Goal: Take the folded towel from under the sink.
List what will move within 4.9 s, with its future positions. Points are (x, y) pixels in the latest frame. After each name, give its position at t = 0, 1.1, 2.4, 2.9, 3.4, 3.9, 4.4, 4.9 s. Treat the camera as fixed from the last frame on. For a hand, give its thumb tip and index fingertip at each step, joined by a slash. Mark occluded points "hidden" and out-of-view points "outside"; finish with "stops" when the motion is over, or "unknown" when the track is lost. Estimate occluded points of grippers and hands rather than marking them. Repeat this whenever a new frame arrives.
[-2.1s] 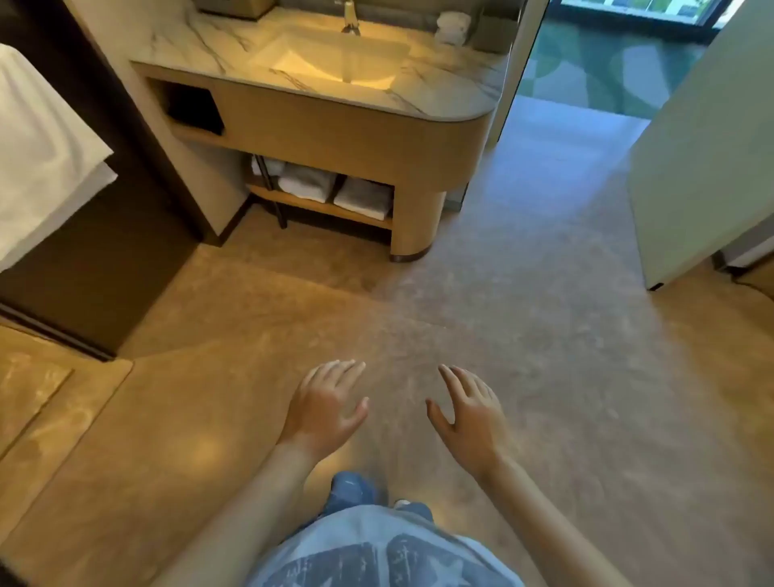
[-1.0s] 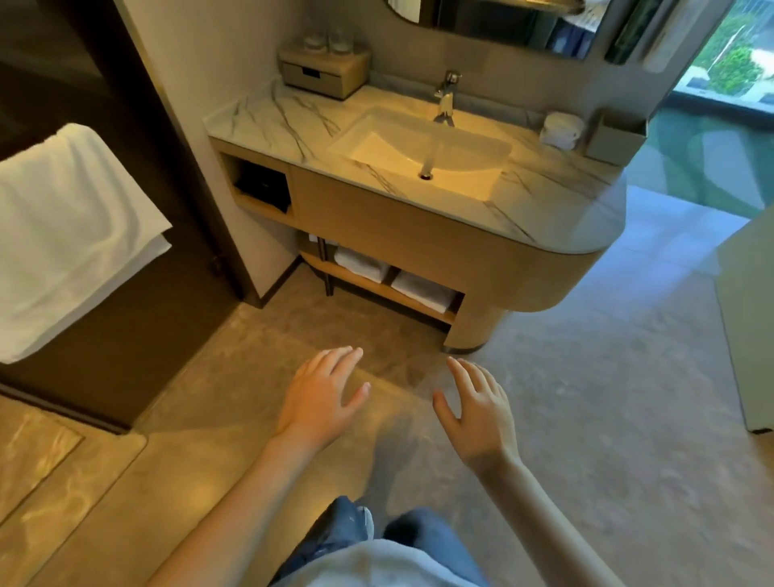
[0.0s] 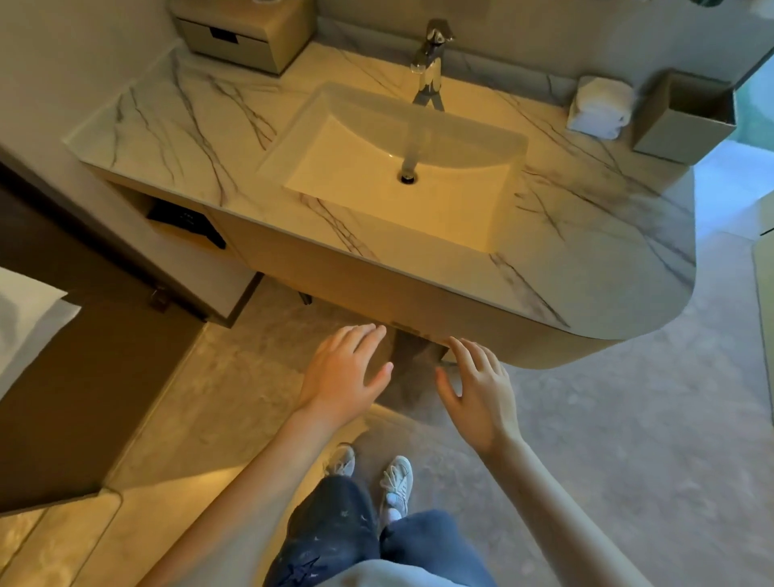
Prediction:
white bath mat towel: hidden hidden (411, 303) (407, 313) (398, 329) (395, 338) (394, 345) (380, 371)
left hand: (387, 361)/(381, 333) (367, 347)/(368, 327) (398, 299)/(401, 286) (393, 310)/(396, 297) (387, 325)/(385, 316) (383, 333)/(384, 321) (383, 342)/(381, 328) (365, 373)/(366, 356)
right hand: (441, 368)/(453, 344) (392, 353)/(404, 340) (422, 312)/(433, 299) (419, 321)/(430, 308) (415, 335)/(424, 323) (414, 345)/(420, 334) (410, 352)/(420, 339) (399, 387)/(413, 369)

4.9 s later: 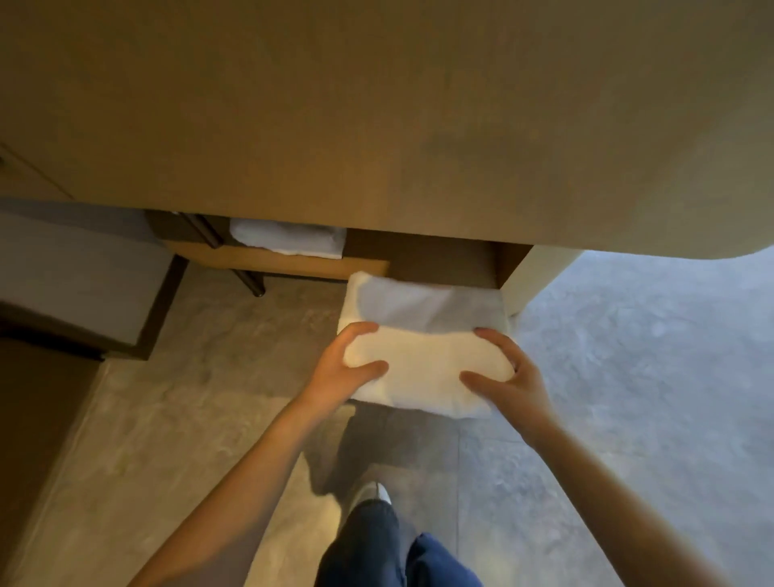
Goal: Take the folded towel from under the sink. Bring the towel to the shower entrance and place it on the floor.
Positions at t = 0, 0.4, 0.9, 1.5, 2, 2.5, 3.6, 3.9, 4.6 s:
white bath mat towel: (423, 346) (504, 371) hidden hidden hidden hidden hidden hidden hidden
left hand: (386, 363)/(379, 331) (377, 431)/(361, 326) unknown
right hand: (461, 371)/(477, 331) (638, 479)/(677, 333) unknown

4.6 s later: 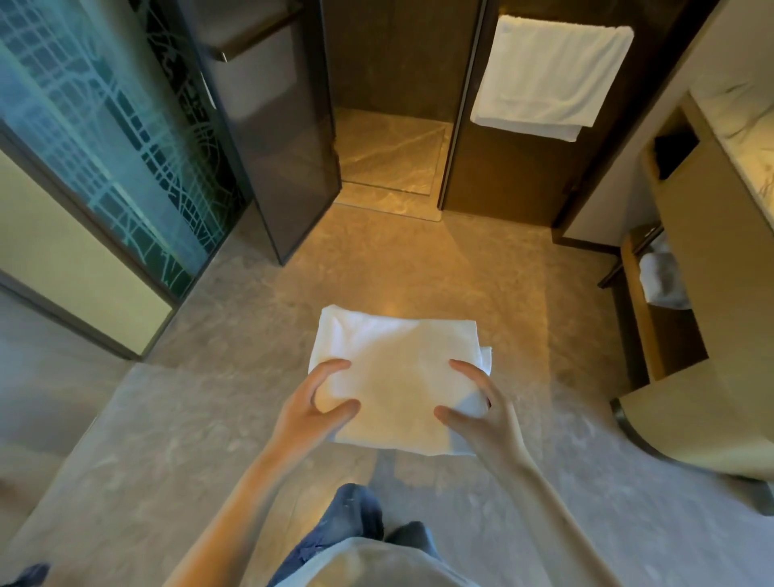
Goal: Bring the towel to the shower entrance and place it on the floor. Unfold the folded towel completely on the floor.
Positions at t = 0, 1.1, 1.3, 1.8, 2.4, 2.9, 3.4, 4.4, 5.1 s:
white bath mat towel: (398, 381) (363, 162) (380, 141) (397, 100) (379, 82) (387, 140) (393, 216) (396, 235) (394, 236)
left hand: (354, 403)/(348, 363) (333, 169)/(334, 153) (354, 152)/(352, 134) (372, 110)/(370, 91) (359, 86)/(358, 76) (373, 143)/(372, 135) (382, 219)/(382, 211) (385, 238)/(383, 229) (383, 228)/(380, 216)
right hand: (438, 411)/(450, 363) (388, 180)/(401, 153) (403, 156)/(413, 129) (416, 112)/(425, 88) (394, 93)/(402, 76) (400, 150)/(406, 138) (402, 224)/(406, 215) (403, 241)/(410, 232) (400, 234)/(404, 220)

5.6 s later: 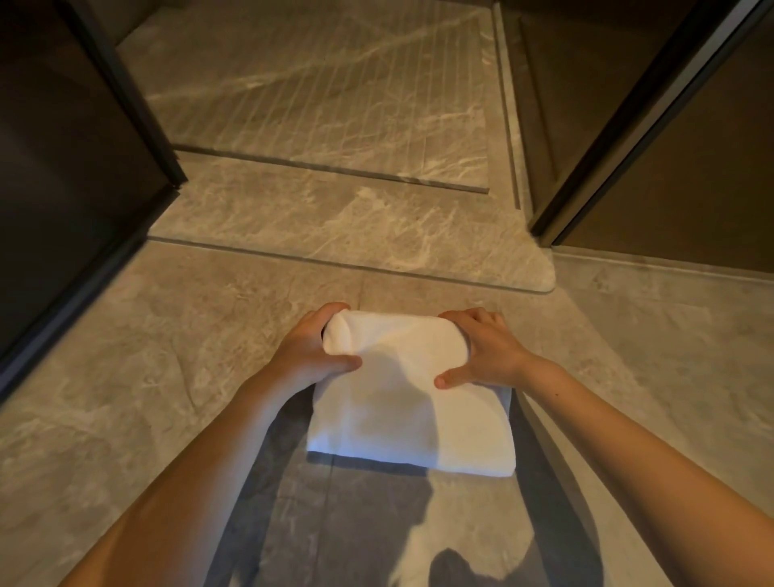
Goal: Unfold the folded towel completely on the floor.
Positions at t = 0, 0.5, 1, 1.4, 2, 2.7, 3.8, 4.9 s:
white bath mat towel: (411, 393) (412, 390) (413, 388) (416, 383) (426, 398) (422, 423) (407, 465) (398, 476)
left hand: (359, 359)/(348, 305) (360, 356)/(361, 309) (349, 321)/(359, 307) (350, 318)/(354, 302) (341, 369)/(345, 341) (343, 477)/(350, 428) outside (416, 557)/(417, 485)
right hand: (436, 382)/(439, 318) (433, 380)/(446, 323) (469, 333)/(466, 318) (481, 338)/(479, 321) (517, 389)/(507, 371) (527, 503)/(533, 479) outside (474, 510)/(492, 449)

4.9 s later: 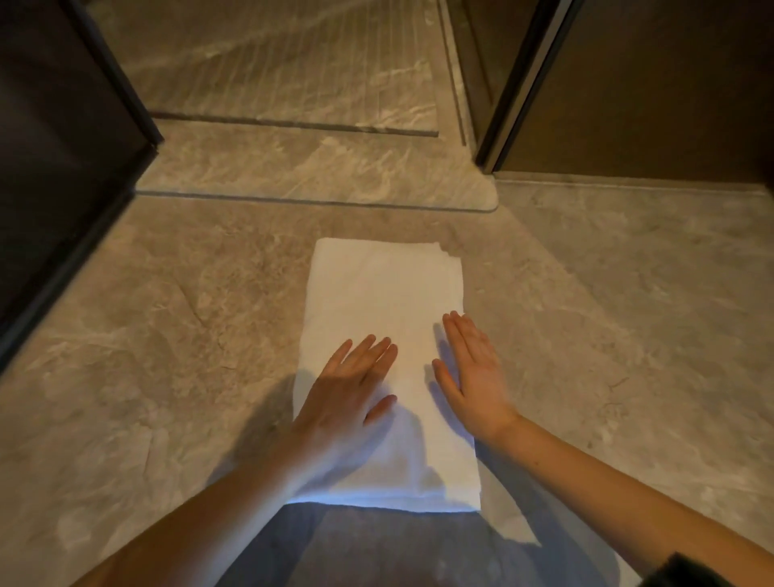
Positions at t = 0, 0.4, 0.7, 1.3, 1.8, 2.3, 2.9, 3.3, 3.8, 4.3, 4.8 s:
white bath mat towel: (387, 373) (387, 373) (387, 373) (387, 373) (387, 373) (387, 373) (377, 363) (382, 362) (383, 367) (386, 367) (360, 377)
left hand: (394, 395)/(391, 348) (412, 322)/(408, 283) (406, 326)/(400, 292) (410, 329)/(404, 288) (412, 328)/(403, 295) (421, 301)/(437, 291) (434, 293)/(447, 284) (445, 285)/(439, 276) (432, 290)/(445, 279) (405, 278)/(411, 248) (329, 249)/(339, 215)
right hand: (436, 357)/(448, 316) (449, 308)/(458, 274) (432, 289)/(437, 258) (419, 325)/(428, 289) (419, 324)/(426, 288) (442, 330)/(458, 301) (443, 331)/(452, 321) (438, 337)/(441, 321) (434, 383)/(433, 331) (417, 381)/(432, 321) (360, 377)/(338, 325)

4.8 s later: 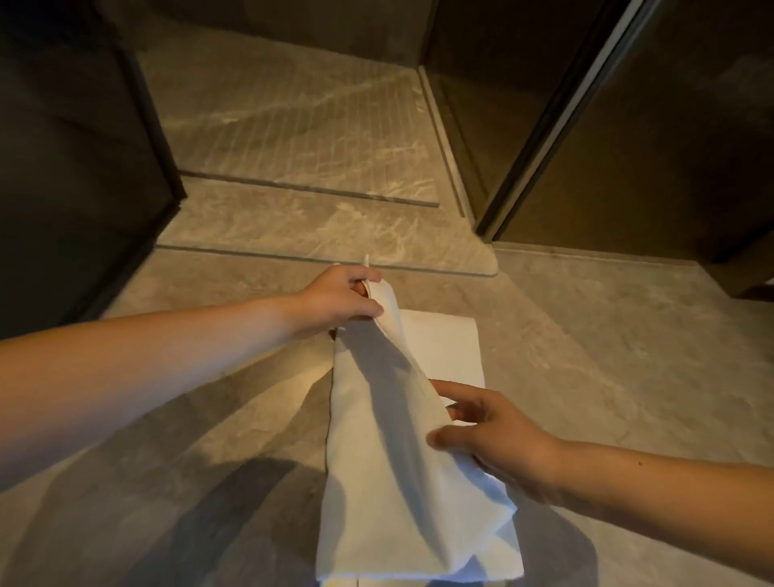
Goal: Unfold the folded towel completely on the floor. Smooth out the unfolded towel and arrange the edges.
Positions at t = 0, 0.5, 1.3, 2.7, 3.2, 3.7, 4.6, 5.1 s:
white bath mat towel: (411, 438) (312, 428) (311, 427) (316, 441) (320, 443) (315, 438) (299, 439) (300, 445)
left hand: (379, 313)/(383, 280) (211, 287)/(229, 259) (142, 372)/(166, 328) (183, 467)/(175, 415) (185, 469)/(182, 415) (208, 483)/(217, 432) (274, 398)/(295, 363) (262, 435)/(265, 393)
right hand: (431, 440)/(409, 388) (209, 434)/(190, 366) (117, 494)/(122, 440) (311, 483)/(324, 435) (313, 482)/(324, 436) (336, 461)/(356, 413) (310, 468)/(355, 431) (340, 461)/(354, 408)

